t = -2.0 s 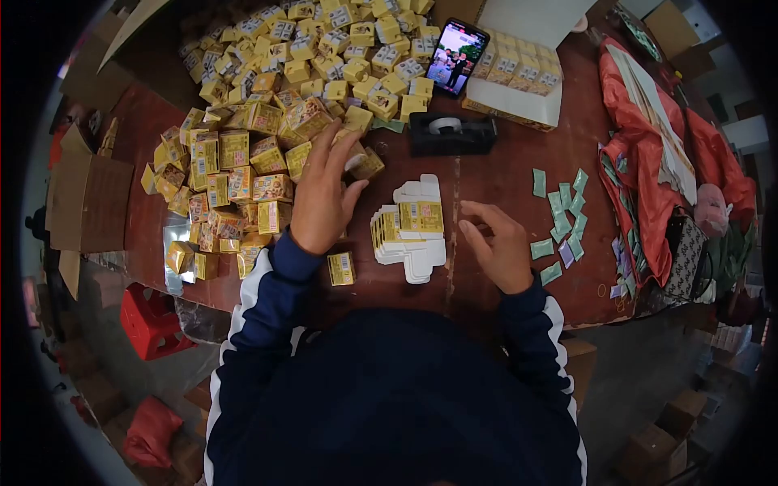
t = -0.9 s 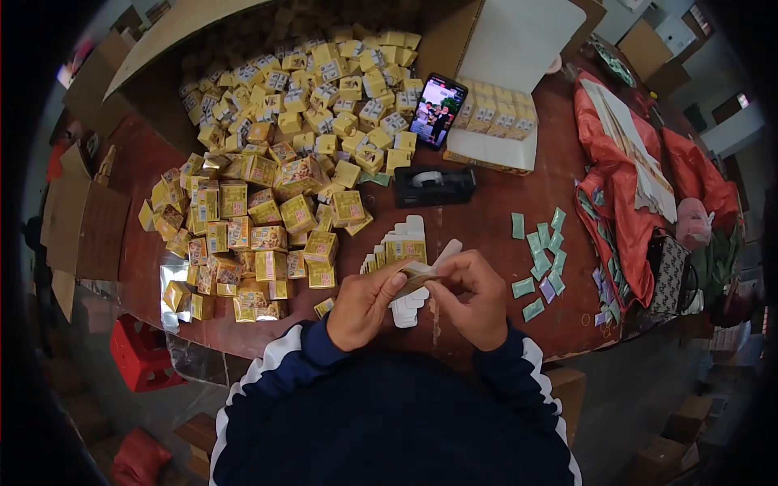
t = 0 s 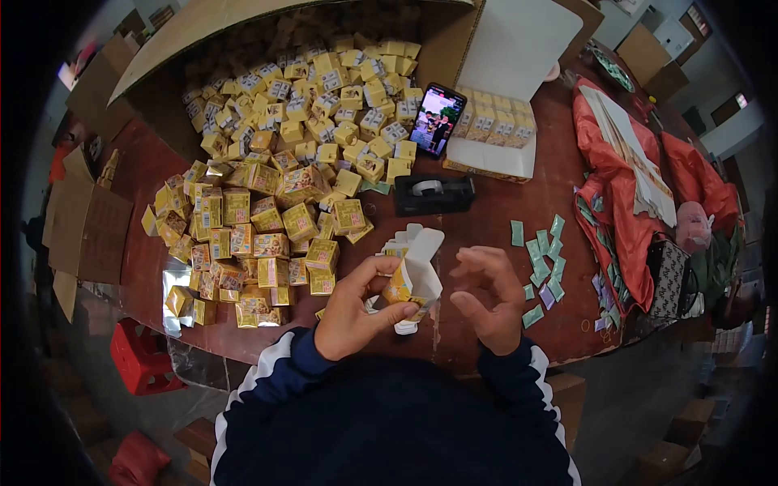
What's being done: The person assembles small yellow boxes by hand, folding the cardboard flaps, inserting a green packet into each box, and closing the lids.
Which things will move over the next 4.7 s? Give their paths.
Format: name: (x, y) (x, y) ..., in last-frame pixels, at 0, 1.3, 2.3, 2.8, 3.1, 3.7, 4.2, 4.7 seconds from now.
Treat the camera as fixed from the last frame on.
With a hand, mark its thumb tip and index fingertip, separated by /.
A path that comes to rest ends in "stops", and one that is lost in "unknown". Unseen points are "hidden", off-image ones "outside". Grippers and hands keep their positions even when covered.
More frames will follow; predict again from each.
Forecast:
small yellow cardboard box: (410, 283) (412, 291) (410, 303) (426, 292) (423, 270) (418, 302) (409, 274) (411, 286)
small green packet: (517, 233) (517, 233) (517, 233) (517, 233) (517, 233) (513, 232) (455, 254) (413, 278)
left hand: (415, 313)/(405, 258) (419, 315)/(402, 248) (415, 305)/(415, 291) (410, 307)/(389, 229) (412, 292)/(394, 238) (410, 307)/(409, 256) (411, 298)/(403, 249) (405, 293)/(400, 246)
right hand: (447, 299)/(454, 260) (422, 303)/(415, 279) (422, 302)/(417, 285) (439, 317)/(434, 286) (426, 305)/(444, 276) (516, 243)/(514, 228) (461, 266)/(464, 251) (447, 296)/(443, 241)

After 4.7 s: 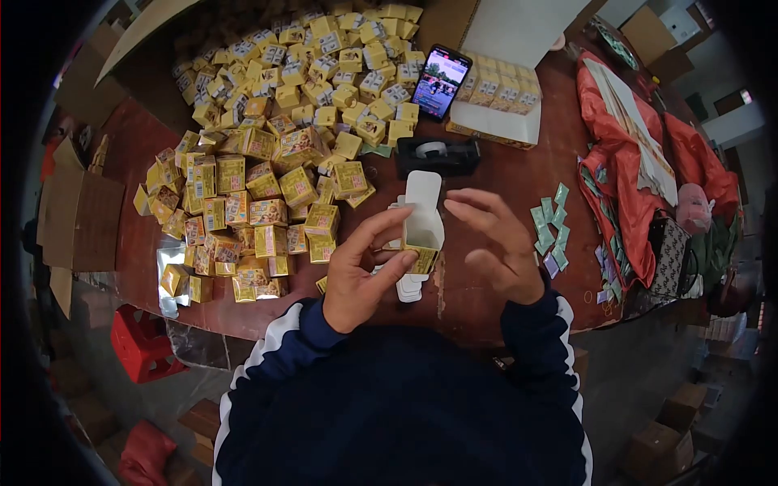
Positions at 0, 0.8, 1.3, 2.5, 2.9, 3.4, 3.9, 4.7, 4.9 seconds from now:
small yellow cardboard box: (421, 249) (421, 263) (422, 261) (426, 257) (421, 263) (260, 141) (311, 179) (322, 169) (322, 169)
left hand: (414, 258)/(408, 207) (418, 267)/(415, 248) (417, 266)/(406, 235) (420, 267)/(414, 230) (415, 267)/(423, 246) (263, 173)/(273, 151) (343, 209)/(349, 179) (393, 261)/(385, 223) (404, 246)/(391, 211)
right hand: (459, 260)/(454, 202) (433, 257)/(414, 230) (427, 264)/(415, 234) (435, 251)/(424, 228) (428, 255)/(429, 235) (529, 224)/(539, 199) (541, 223)/(552, 206) (431, 224)/(443, 190) (436, 232)/(444, 195)

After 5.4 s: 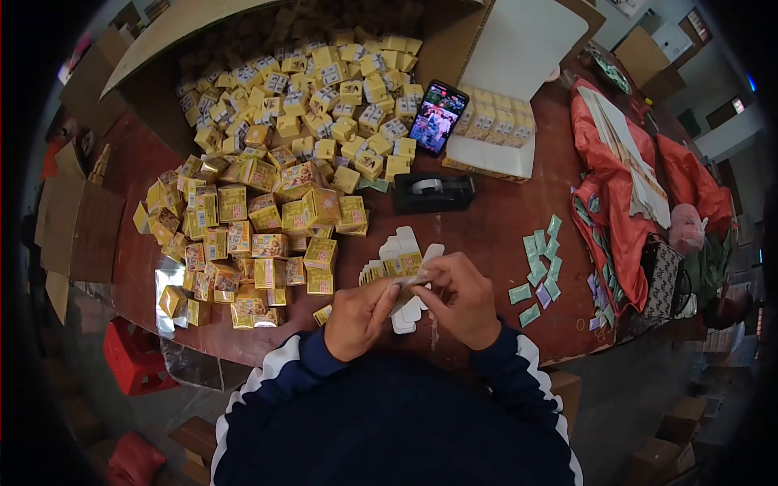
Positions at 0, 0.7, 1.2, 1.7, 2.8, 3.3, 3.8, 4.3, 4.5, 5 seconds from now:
small yellow cardboard box: (413, 281) (411, 300) (414, 304) (414, 324) (412, 302) (409, 296) (412, 285) stops
left hand: (397, 287)/(407, 281) (396, 291)/(427, 295) (401, 294)/(424, 282) (426, 348)/(429, 311) (408, 299)/(405, 277) (409, 296)/(398, 257) (415, 306)/(410, 260) (416, 306)/(413, 261) stops
right hand: (419, 290)/(424, 262) (429, 296)/(434, 285) (431, 316)/(425, 299) (431, 361)/(415, 339) (425, 291)/(420, 275) (417, 292)/(417, 283) (428, 291)/(425, 280) (428, 278)/(422, 268) (430, 280)/(425, 273) (430, 295)/(428, 283)

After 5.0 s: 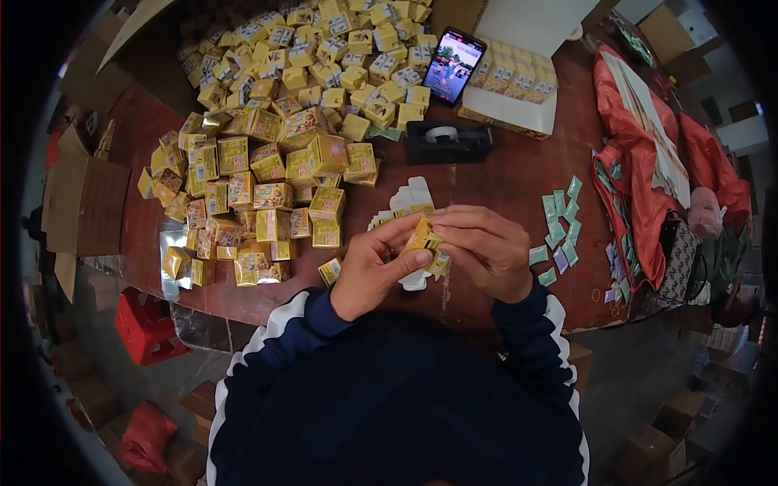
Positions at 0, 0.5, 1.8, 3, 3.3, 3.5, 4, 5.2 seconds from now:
small yellow cardboard box: (424, 242) (417, 236) (424, 249) (434, 235) (427, 230) (425, 242) (430, 247) (417, 224)
small green packet: (559, 200) (559, 200) (559, 202) hidden hidden (428, 221) (429, 237) hidden
left hand: (428, 257)/(427, 214) (427, 254)/(417, 208) (419, 265)/(420, 220) (440, 266)/(440, 204) (422, 257)/(422, 205) (420, 255)/(422, 202) (421, 269)/(425, 217) (416, 244)/(412, 207)
right hand: (441, 247)/(439, 234) (446, 243)/(442, 234) (558, 204)/(564, 202) (445, 215)/(450, 215) (456, 230)/(455, 213) (440, 262)/(438, 206) (426, 261)/(429, 207) (431, 214)/(422, 196)

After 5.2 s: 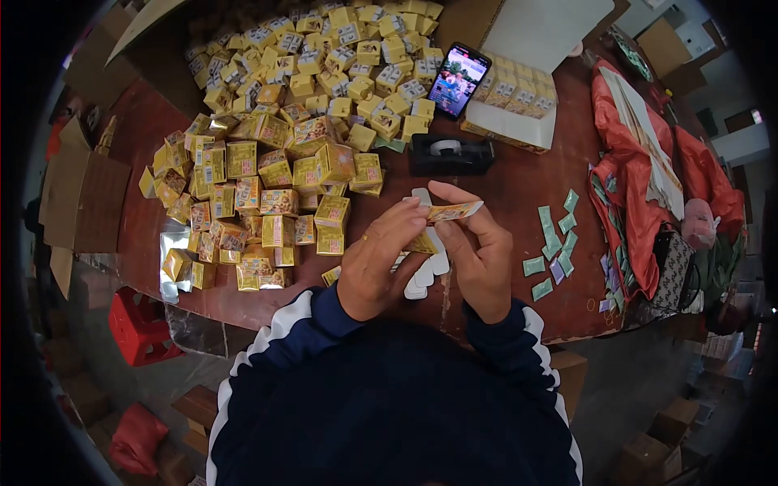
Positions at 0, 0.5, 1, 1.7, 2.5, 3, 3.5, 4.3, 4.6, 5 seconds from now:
small yellow cardboard box: (425, 233) (426, 232) (425, 229) (425, 234) (427, 266) (423, 267) (422, 273) (428, 258) (425, 257) (419, 258)
left hand: (423, 253)/(423, 217) (421, 249)/(421, 214) (420, 247)/(415, 210) (424, 253)/(419, 218) (421, 272)/(423, 246) (419, 270)/(419, 245) (423, 264)/(423, 249) (436, 282)/(423, 231) (432, 276)/(423, 231) (423, 265)/(418, 243)
right hand: (439, 224)/(430, 207) (440, 226)/(430, 204) (439, 225)/(431, 198) (431, 221)/(425, 202) (438, 260)/(437, 226) (428, 262)/(440, 249) (431, 259)/(434, 252) (433, 233)/(438, 236) (432, 245)/(435, 241) (435, 258)/(430, 247)

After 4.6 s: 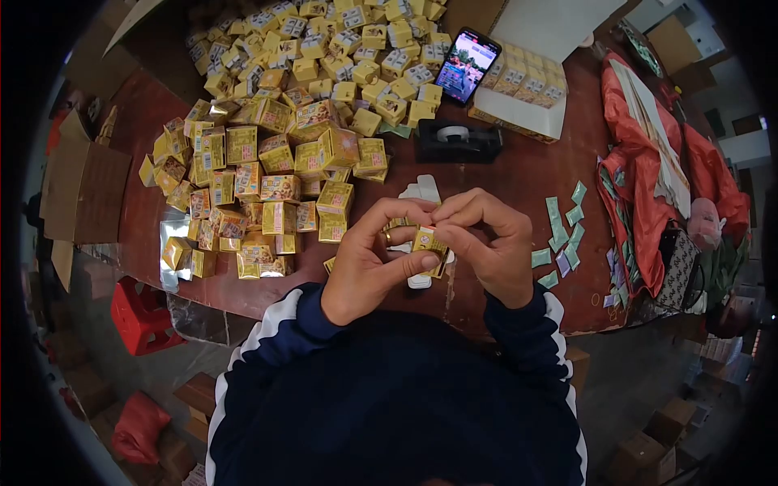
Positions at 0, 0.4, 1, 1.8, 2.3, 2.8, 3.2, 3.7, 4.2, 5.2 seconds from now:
small yellow cardboard box: (430, 247) (425, 247) (228, 106) (211, 98) stops
small yellow cardboard box: hidden hidden (425, 219) (432, 220) (440, 245) (439, 250) (434, 269) (439, 236) (435, 266) (434, 253)
left hand: (438, 267)/(429, 220) (429, 255)/(424, 232) (242, 111)/(232, 78) (422, 230)/(432, 226) (424, 251)/(429, 234) (428, 252)/(427, 231) (437, 289)/(440, 248) (445, 260)/(434, 204) (432, 266)/(437, 240) (431, 257)/(429, 237)
right hand: (438, 234)/(442, 231) (441, 248)/(437, 236) (558, 234)/(554, 225) (444, 257)/(447, 238) (459, 262)/(465, 236) (458, 285)/(448, 247) (451, 315)/(438, 288) (457, 264)/(474, 203) (447, 262)/(439, 225) (445, 245)/(436, 223)

